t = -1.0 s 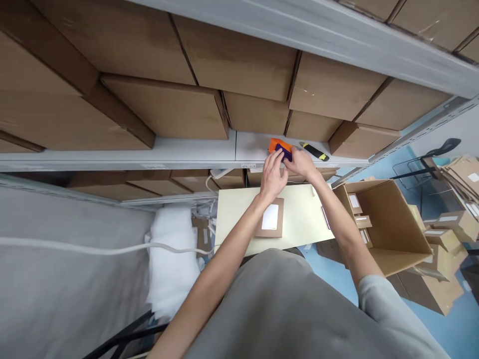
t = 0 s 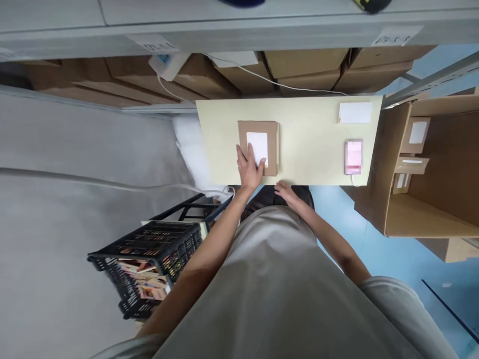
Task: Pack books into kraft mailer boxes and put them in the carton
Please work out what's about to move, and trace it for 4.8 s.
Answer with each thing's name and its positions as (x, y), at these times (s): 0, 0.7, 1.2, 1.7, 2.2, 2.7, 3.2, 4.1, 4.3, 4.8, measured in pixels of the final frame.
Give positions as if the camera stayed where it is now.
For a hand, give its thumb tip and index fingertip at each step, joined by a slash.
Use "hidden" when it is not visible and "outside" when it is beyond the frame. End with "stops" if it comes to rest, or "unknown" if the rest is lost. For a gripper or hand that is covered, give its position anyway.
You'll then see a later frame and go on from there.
kraft mailer box: (258, 148) (258, 147) (264, 154) (278, 153) (277, 154) (281, 149) (278, 145) (291, 142) (290, 144) (292, 140)
left hand: (265, 158)/(249, 144) (268, 159)/(248, 151) (270, 116)/(262, 111) (263, 152)/(261, 155) unknown
right hand: (274, 180)/(273, 181) (276, 176)/(281, 159) (291, 157)/(283, 161) (303, 155)/(305, 148) (301, 153)/(302, 153) (304, 168)/(305, 158) (299, 164)/(302, 158) (313, 146)/(317, 143) (316, 143)/(316, 143) (316, 136)/(317, 144)

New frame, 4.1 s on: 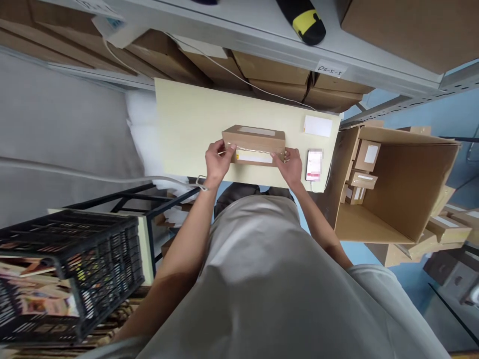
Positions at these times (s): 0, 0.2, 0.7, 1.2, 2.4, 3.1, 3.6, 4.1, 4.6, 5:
kraft mailer box: (254, 145) (252, 146) (255, 142) (247, 131) (241, 128) stops
white shipping label: (318, 126) (318, 126) (318, 126) (318, 126) (318, 126) (339, 130) (338, 131) (338, 134) (351, 139) (329, 142)
left hand: (233, 145)/(228, 142) (233, 145)/(228, 144) (235, 137)/(231, 136) (223, 151)/(223, 142) unknown
right hand: (274, 152)/(280, 149) (277, 149)/(280, 149) (278, 142)/(281, 150) (274, 154)/(270, 148) (323, 136)/(323, 135) (354, 125)/(347, 131) (353, 128)/(346, 134) (353, 131)/(345, 138) (366, 141)/(356, 146) (332, 143)/(325, 144)

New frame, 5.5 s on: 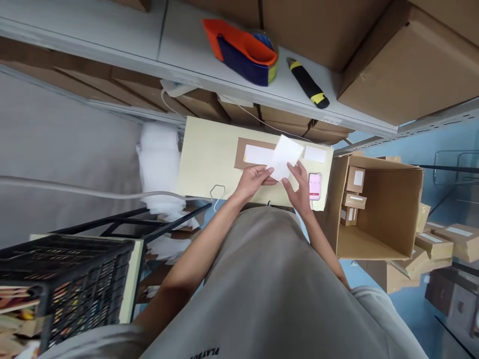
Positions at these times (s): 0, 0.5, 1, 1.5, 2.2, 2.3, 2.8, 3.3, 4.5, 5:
white shipping label: (285, 158) (248, 164) (228, 162) (238, 163) (222, 178) (228, 183) (210, 183) (199, 187) (268, 176) (259, 184)
label backing paper: hidden hidden hidden hidden hidden (218, 182) (188, 162) hidden hidden hidden
left hand: (278, 169)/(275, 173) (222, 193)/(231, 187) (192, 194)/(208, 191) (211, 193)/(219, 192) (216, 190)/(218, 193) (214, 186)/(216, 188) (177, 172)/(181, 174) unknown
right hand: (280, 179)/(278, 166) (219, 183)/(225, 153) (187, 184)/(195, 150) (200, 185)/(212, 150) (210, 186)/(222, 190) (213, 184)/(224, 189) (211, 178)/(222, 187) (205, 191)/(215, 199) (282, 166)/(281, 174) (277, 173)/(277, 176)

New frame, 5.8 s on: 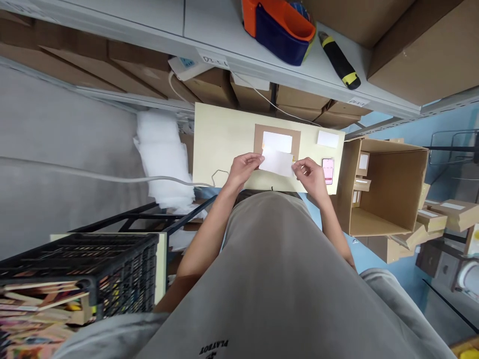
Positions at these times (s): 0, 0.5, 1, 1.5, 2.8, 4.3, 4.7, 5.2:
white shipping label: (276, 163) (279, 141) stops
left hand: (266, 157)/(261, 158) (263, 139)/(262, 139) unknown
right hand: (292, 164)/(293, 169) (294, 141)/(294, 144) (292, 144)/(292, 147) (292, 144)/(291, 147) (291, 144)/(290, 146) (278, 148)/(281, 136) stops

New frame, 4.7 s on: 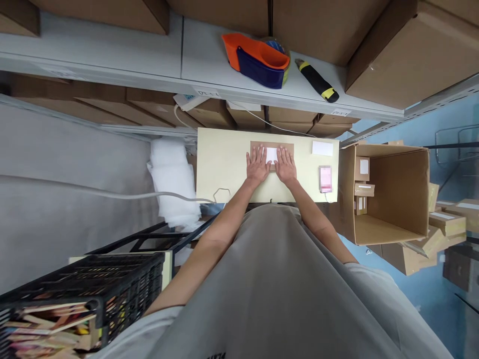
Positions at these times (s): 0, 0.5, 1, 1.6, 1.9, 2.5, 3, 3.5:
kraft mailer box: (272, 155) (272, 155) (272, 155) (272, 155) (272, 155) (270, 179) (286, 192) (335, 213)
left hand: (271, 161)/(266, 148) (270, 161)/(266, 148) (270, 165)/(269, 151) (266, 176)/(262, 158) (263, 177)/(242, 158) (254, 177)/(251, 174) (272, 186)/(271, 184) (325, 209)/(314, 202)
right hand: (275, 160)/(277, 149) (275, 160)/(277, 149) (276, 164)/(276, 153) (282, 171)/(285, 159) (284, 172)/(295, 163) (289, 180)/(288, 178) (306, 205)/(309, 198) (364, 227)/(363, 217)

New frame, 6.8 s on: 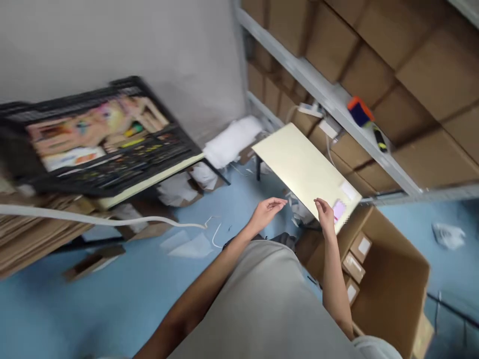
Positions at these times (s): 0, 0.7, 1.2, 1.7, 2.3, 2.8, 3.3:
tan book with colorful cover design: hidden (117, 140) (117, 140) (129, 144) (91, 127) (131, 115) (243, 143)
left hand: (284, 204)/(285, 204) (104, 165)/(116, 169) (68, 141)/(77, 145) unknown
right hand: (316, 201)/(314, 199) (162, 137)/(170, 142) (101, 134)/(118, 136) (122, 134)/(135, 135) (89, 112)/(120, 120) (114, 97)/(144, 97) (258, 138)/(278, 140)

